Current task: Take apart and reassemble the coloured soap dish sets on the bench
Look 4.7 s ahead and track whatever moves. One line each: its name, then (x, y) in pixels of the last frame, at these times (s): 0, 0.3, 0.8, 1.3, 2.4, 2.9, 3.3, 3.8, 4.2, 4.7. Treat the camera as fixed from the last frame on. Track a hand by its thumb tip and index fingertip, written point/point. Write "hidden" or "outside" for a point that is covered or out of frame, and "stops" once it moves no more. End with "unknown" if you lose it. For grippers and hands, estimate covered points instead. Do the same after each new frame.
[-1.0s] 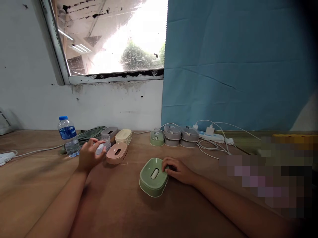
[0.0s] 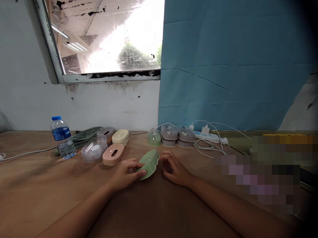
green slotted soap dish insert: (149, 163) (149, 164) (137, 151) (115, 150) stops
cream soap dish base: hidden hidden (150, 173) (150, 174) (150, 174) (150, 174) (150, 174) (154, 170) (133, 128) (123, 134)
left hand: (146, 171)/(147, 166) (146, 173)/(148, 168) (136, 164)/(141, 158) (112, 157)/(117, 154) (111, 159)/(114, 156) (110, 163)/(114, 157) (115, 162)/(118, 148) (160, 191)/(162, 185) (131, 137)/(133, 137) (119, 139)/(121, 139)
right hand: (165, 169)/(159, 161) (167, 168)/(162, 163) (165, 169)/(160, 167) (166, 171)/(160, 167) (165, 171)/(160, 168) (165, 171)/(160, 169) (166, 171)/(160, 168) (167, 168)/(161, 165) (167, 165)/(165, 158) (168, 166)/(165, 160)

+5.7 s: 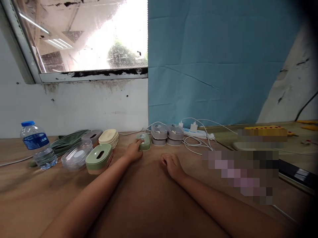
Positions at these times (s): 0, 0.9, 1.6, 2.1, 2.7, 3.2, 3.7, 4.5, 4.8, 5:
green slotted soap dish insert: (144, 143) (142, 173) (146, 188) stops
clear soap dish lid: (144, 138) (139, 165) (139, 172) (129, 163) (133, 162) (122, 160) (119, 158) stops
left hand: (140, 152)/(145, 141) (138, 182)/(126, 173) (138, 176)/(127, 172) (128, 165)/(129, 159) (128, 175)/(135, 170) (123, 170)/(125, 168) (121, 168)/(123, 165) (109, 173)/(109, 175) (110, 171)/(110, 175) (110, 171)/(110, 174)
right hand: (165, 156)/(167, 166) (160, 157)/(163, 167) (157, 162)/(163, 168) (157, 165)/(162, 168) (157, 164)/(161, 168) stops

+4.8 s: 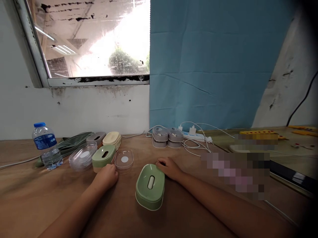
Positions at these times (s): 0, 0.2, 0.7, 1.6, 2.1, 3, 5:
green slotted soap dish insert: (150, 186) (150, 186) (151, 186) (145, 168) (129, 146) (104, 152) (103, 152)
cream soap dish base: hidden hidden hidden hidden (161, 173) (160, 172) (129, 144)
left hand: (114, 171)/(114, 175) (115, 171)/(115, 174) (148, 187)/(146, 178) (144, 175)/(147, 166) (125, 156)/(126, 147) (102, 160)/(106, 154) (131, 146)/(130, 143)
right hand: (157, 164)/(162, 169) (157, 164)/(162, 169) (157, 164)/(162, 169) (157, 156)/(158, 156) (161, 155)/(161, 157) (161, 156)/(161, 158) (163, 154)/(164, 154)

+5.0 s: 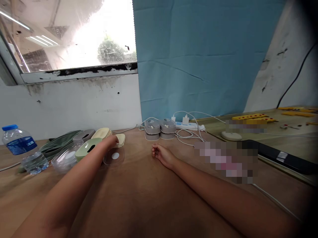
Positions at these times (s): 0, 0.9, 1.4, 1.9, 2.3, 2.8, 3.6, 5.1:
grey slotted soap dish insert: (153, 128) (149, 128) (143, 133) (141, 176) (145, 173) (143, 172) (146, 172) (144, 166)
clear soap dish lid: (153, 123) (148, 123) (142, 128) (138, 170) (141, 167) (151, 152) (142, 163) (109, 155)
cream soap dish base: hidden hidden hidden (140, 187) (143, 183) (143, 183) (151, 185) (143, 177)
left hand: (121, 141)/(121, 139) (116, 163)/(122, 162) (116, 163)/(121, 153) (125, 177)/(134, 165) (127, 175)/(134, 166) (124, 175)/(132, 166) (130, 187)/(139, 180) (113, 164)/(119, 158)
right hand: (153, 147)/(154, 147) (146, 133)/(146, 122) (144, 139)/(142, 128) (154, 191)/(143, 175) (154, 181)/(148, 157) (163, 156)/(160, 147) (164, 151)/(161, 150) (154, 179)/(151, 156)

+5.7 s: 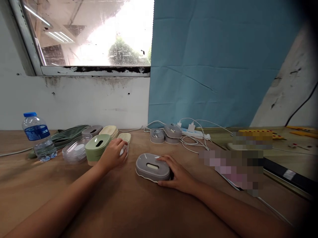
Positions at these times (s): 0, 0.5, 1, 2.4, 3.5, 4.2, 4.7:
cream soap dish base: (124, 138) (122, 138) hidden (142, 138) (142, 138) (141, 137) (140, 136)
grey slotted soap dish insert: (153, 167) (157, 166) (158, 166) (150, 128) (129, 133) stops
clear soap dish lid: (122, 152) (125, 152) (128, 152) stops
cream soap dish base: (151, 178) (153, 178) (153, 177) (164, 161) (162, 164) (158, 165) (155, 168)
left hand: (127, 148)/(128, 146) (136, 140)/(133, 137) unknown
right hand: (160, 184)/(157, 160) (161, 186)/(157, 161) (161, 186)/(158, 161) (171, 163)/(175, 147) (166, 170)/(168, 156) (163, 174)/(163, 163) (162, 184)/(160, 170)

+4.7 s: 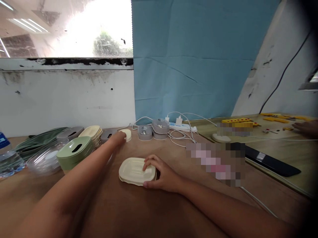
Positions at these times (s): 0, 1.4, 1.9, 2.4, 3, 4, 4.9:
cream soap dish base: (137, 171) (125, 131) hidden hidden (125, 133) (121, 134) (121, 134)
grey soap dish with clear lid: (145, 132) (145, 132) (145, 132) (145, 132) (145, 132) (141, 139) (128, 184)
right hand: (145, 188)/(144, 172) (150, 177)/(146, 165) (150, 176)/(146, 166) (151, 177)/(146, 167) (150, 178)/(145, 171) (143, 150)/(142, 137) (144, 170)/(146, 164)

